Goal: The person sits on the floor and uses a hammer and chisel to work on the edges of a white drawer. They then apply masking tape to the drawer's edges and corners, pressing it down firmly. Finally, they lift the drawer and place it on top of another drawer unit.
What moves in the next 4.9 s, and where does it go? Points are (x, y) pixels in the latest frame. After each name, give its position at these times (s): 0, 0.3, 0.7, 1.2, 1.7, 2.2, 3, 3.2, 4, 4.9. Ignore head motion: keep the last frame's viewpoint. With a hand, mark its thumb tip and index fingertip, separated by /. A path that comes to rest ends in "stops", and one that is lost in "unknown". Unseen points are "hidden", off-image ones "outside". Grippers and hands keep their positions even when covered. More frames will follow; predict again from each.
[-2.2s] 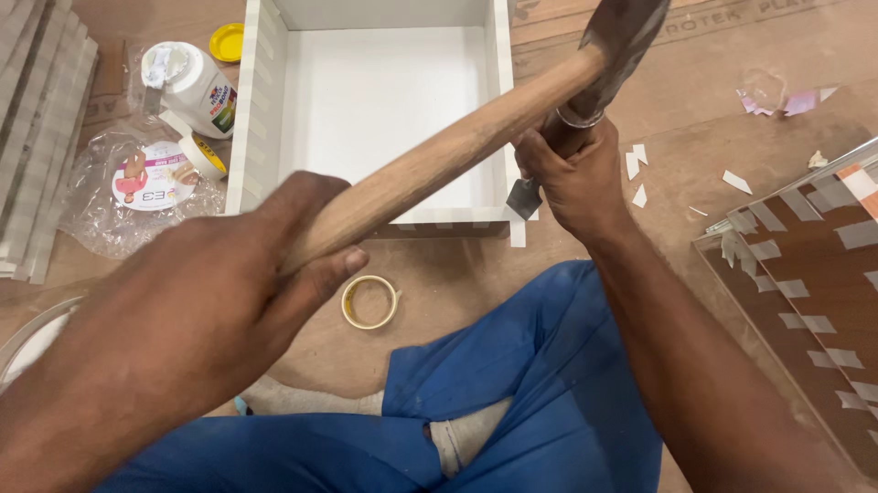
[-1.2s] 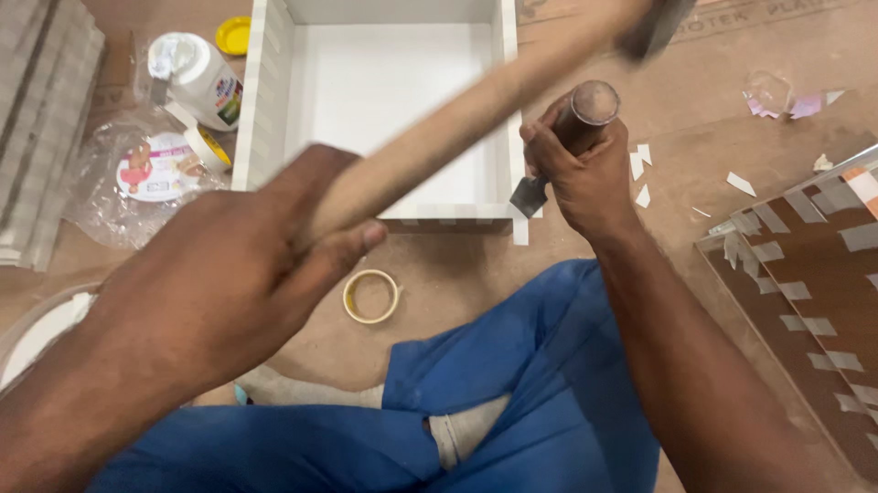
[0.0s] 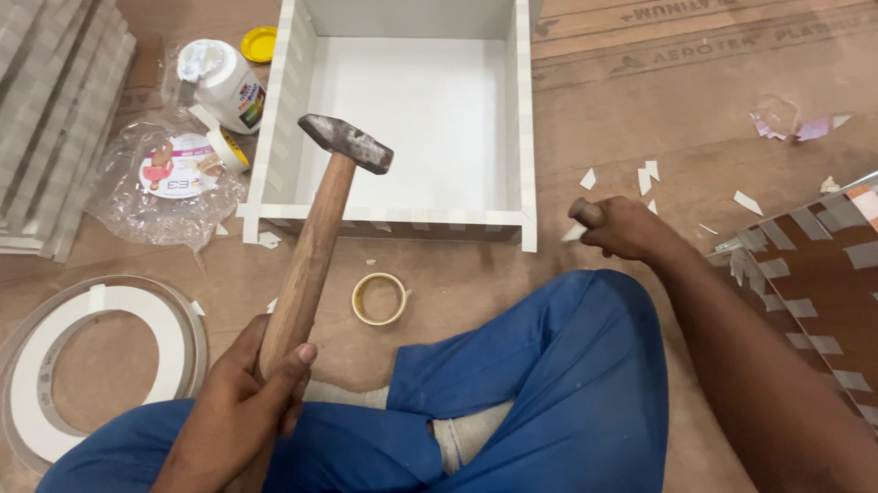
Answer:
wood chisel: (593, 216) (546, 223) (590, 198) (154, 133) (140, 154) (142, 156) (144, 162) (140, 164) (147, 167) (148, 168)
left hand: (317, 345)/(313, 338) (314, 340)/(308, 347) (242, 327)/(245, 326) (140, 366)/(154, 363) (157, 345)/(173, 342) (156, 343)/(170, 335) (21, 349)/(41, 341) (16, 355)/(42, 344) outside outside
right hand: (578, 238)/(587, 230) (536, 246)/(543, 219) (554, 220)/(576, 200) (90, 91)/(106, 78) (81, 115)/(110, 135) (82, 123)/(119, 139) (87, 142)/(119, 149) (85, 151)/(120, 155) (88, 162)/(123, 167) (98, 159)/(126, 162)

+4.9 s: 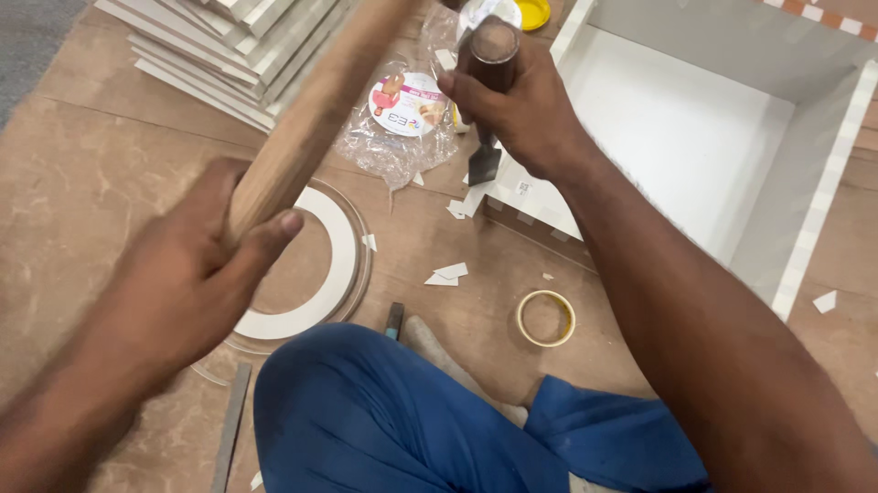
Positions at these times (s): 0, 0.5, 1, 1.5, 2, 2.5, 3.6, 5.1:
wooden-handled hammer: (316, 116) (360, 195) (375, 197) stops
wood chisel: (487, 110) (662, 223) (558, 290) (581, 319) (581, 314) (581, 314) (584, 324) (594, 333)
masking tape roll with yellow core: (546, 319) (546, 319) (546, 319) (546, 319) (546, 319) (546, 319) (553, 321) (548, 206)
white drawer: (682, 144) (682, 144) (682, 144) (682, 144) (682, 144) (691, 140) (746, 148) (746, 148)
left hand: (288, 222)/(269, 200) (355, 229)/(337, 203) (453, 163)/(456, 164) (466, 200)/(462, 207) (427, 191)/(419, 192) (502, 170)/(488, 177) (527, 341)/(535, 333) (557, 212)/(543, 219)
right hand: (446, 82)/(463, 94) (637, 157)/(632, 124) (517, 276)/(531, 249) (529, 249)/(536, 239) (490, 196)/(489, 170) (533, 225)/(556, 193) (586, 337)/(602, 313) (610, 219)/(634, 232)

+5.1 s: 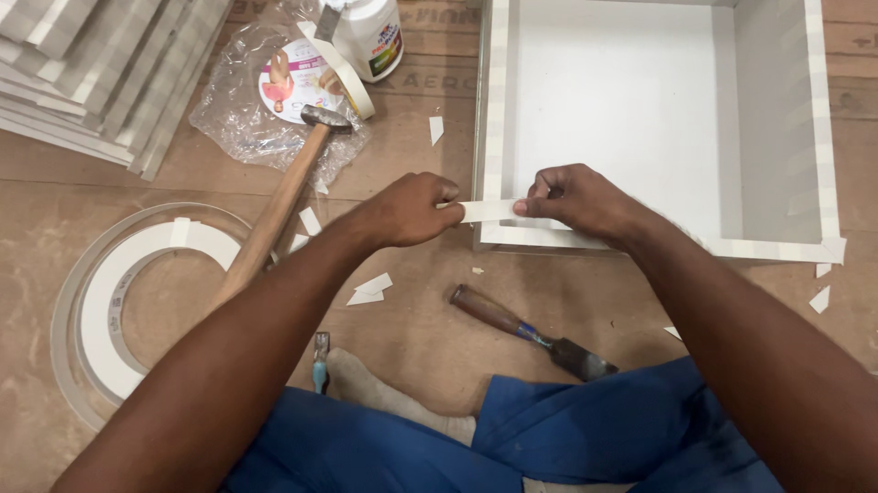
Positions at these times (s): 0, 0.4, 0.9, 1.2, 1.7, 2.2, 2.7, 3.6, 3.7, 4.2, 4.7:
masking tape roll with yellow core: (436, 212) (440, 222) (429, 245) (439, 244) (442, 270) (390, 229) (477, 303) (511, 288) (507, 286) (510, 285) (530, 297)
left hand: (456, 212)/(446, 219) (465, 223)/(448, 233) (476, 228)/(456, 239) (480, 221)/(459, 235) (473, 246)/(470, 254) (420, 217)/(400, 231) (501, 317)/(500, 300) (508, 266)/(536, 275) (507, 264)/(534, 272) (522, 271)/(548, 280) (535, 282)/(562, 286)
right hand: (514, 209)/(542, 218) (499, 217)/(520, 220) (502, 219)/(533, 224) (477, 219)/(515, 228) (482, 207)/(515, 202) (491, 243)/(504, 223) (515, 295)/(510, 257) (456, 209)/(467, 201) (457, 213)/(470, 203) (462, 189)/(433, 176) (514, 216)/(504, 226)

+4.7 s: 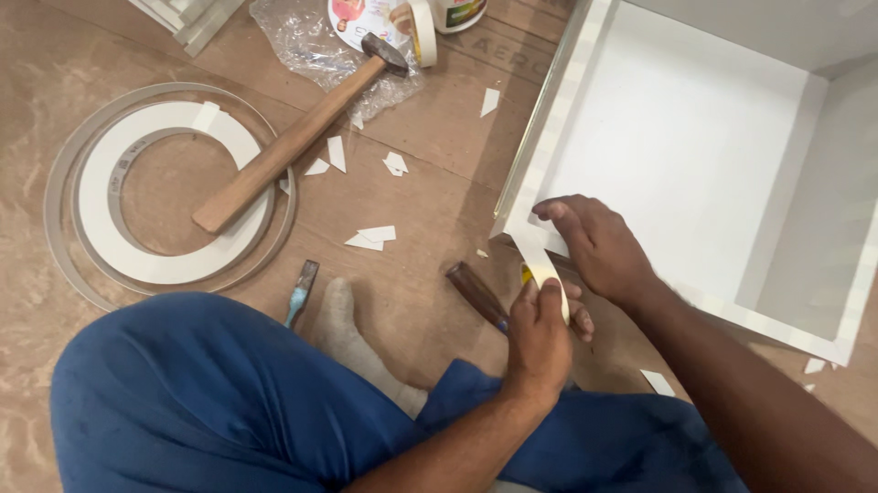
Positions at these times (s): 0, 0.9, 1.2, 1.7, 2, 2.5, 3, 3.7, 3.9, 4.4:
masking tape roll with yellow core: (546, 293) (559, 313) (559, 306) (572, 333) (500, 289) (473, 267) (476, 249) (482, 248) stops
left hand: (552, 282)/(577, 294) (551, 273)/(582, 299) (552, 265)/(585, 293) (589, 291)/(582, 314) (532, 316)/(519, 293) (512, 265)/(494, 258) (501, 257)/(492, 259) stops
right hand: (555, 208)/(538, 217) (527, 255)/(539, 227) (530, 251)/(541, 223) (539, 249)/(561, 225) (556, 272)/(552, 210) (577, 216)/(582, 233) (559, 212)/(571, 219) (551, 206)/(570, 212) (552, 207)/(571, 212) (562, 209)/(576, 217)

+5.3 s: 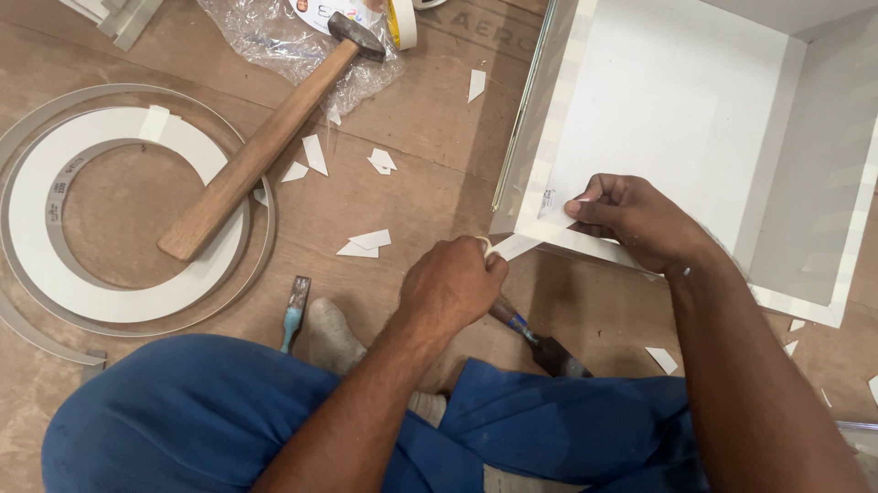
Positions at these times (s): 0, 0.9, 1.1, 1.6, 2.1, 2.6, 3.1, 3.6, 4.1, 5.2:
masking tape roll with yellow core: (475, 256) (469, 255) (454, 248) (462, 230) (469, 207) (477, 182) (486, 153) (550, 218) (471, 225) (456, 229)
left hand: (501, 260)/(488, 271) (492, 254)/(476, 270) (490, 246)/(466, 260) (504, 231)/(466, 245) (489, 219)/(478, 209) (489, 202)/(469, 204) (484, 183)/(496, 156) (581, 231)/(539, 252) (504, 228)/(484, 225) (483, 231)/(466, 223)
right hand: (569, 206)/(582, 213) (536, 251)/(555, 225) (514, 265)/(557, 234) (517, 272)/(500, 218) (508, 259)/(497, 214) (502, 252)/(498, 213) (538, 161)/(545, 143) (583, 191)/(574, 192) (582, 197)/(582, 211) (555, 192)/(563, 205)

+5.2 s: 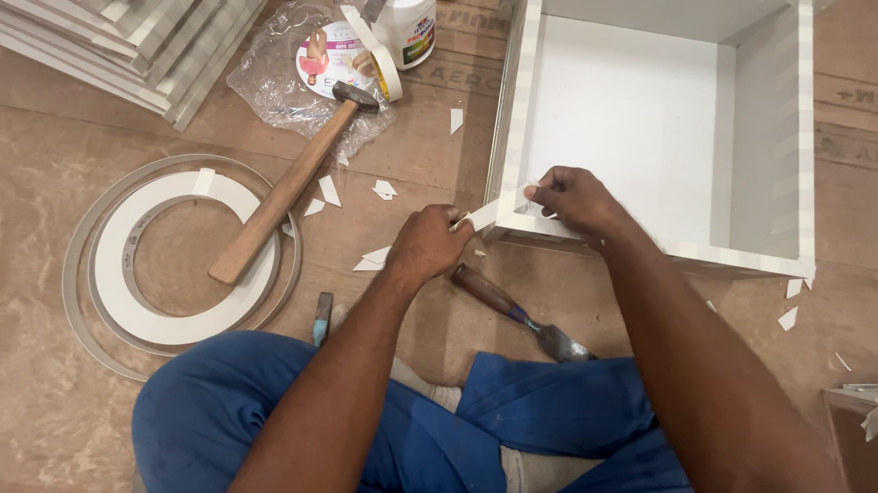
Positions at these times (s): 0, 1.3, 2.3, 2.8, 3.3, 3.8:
masking tape roll with yellow core: (450, 229) (444, 265) (457, 278) (472, 275) (493, 296) (482, 285)
white drawer: (653, 120) (653, 120) (653, 120) (653, 120) (653, 120) (633, 116)
left hand: (470, 225)/(458, 225) (480, 233)/(459, 259) (489, 238)/(469, 266) (489, 240)/(494, 261) (512, 267)/(505, 282) (502, 284)/(476, 300)
right hand: (526, 191)/(536, 202) (485, 243)/(523, 168) (478, 232)/(514, 225) (487, 235)/(517, 221) (490, 236)/(519, 216) (546, 243)/(557, 218)

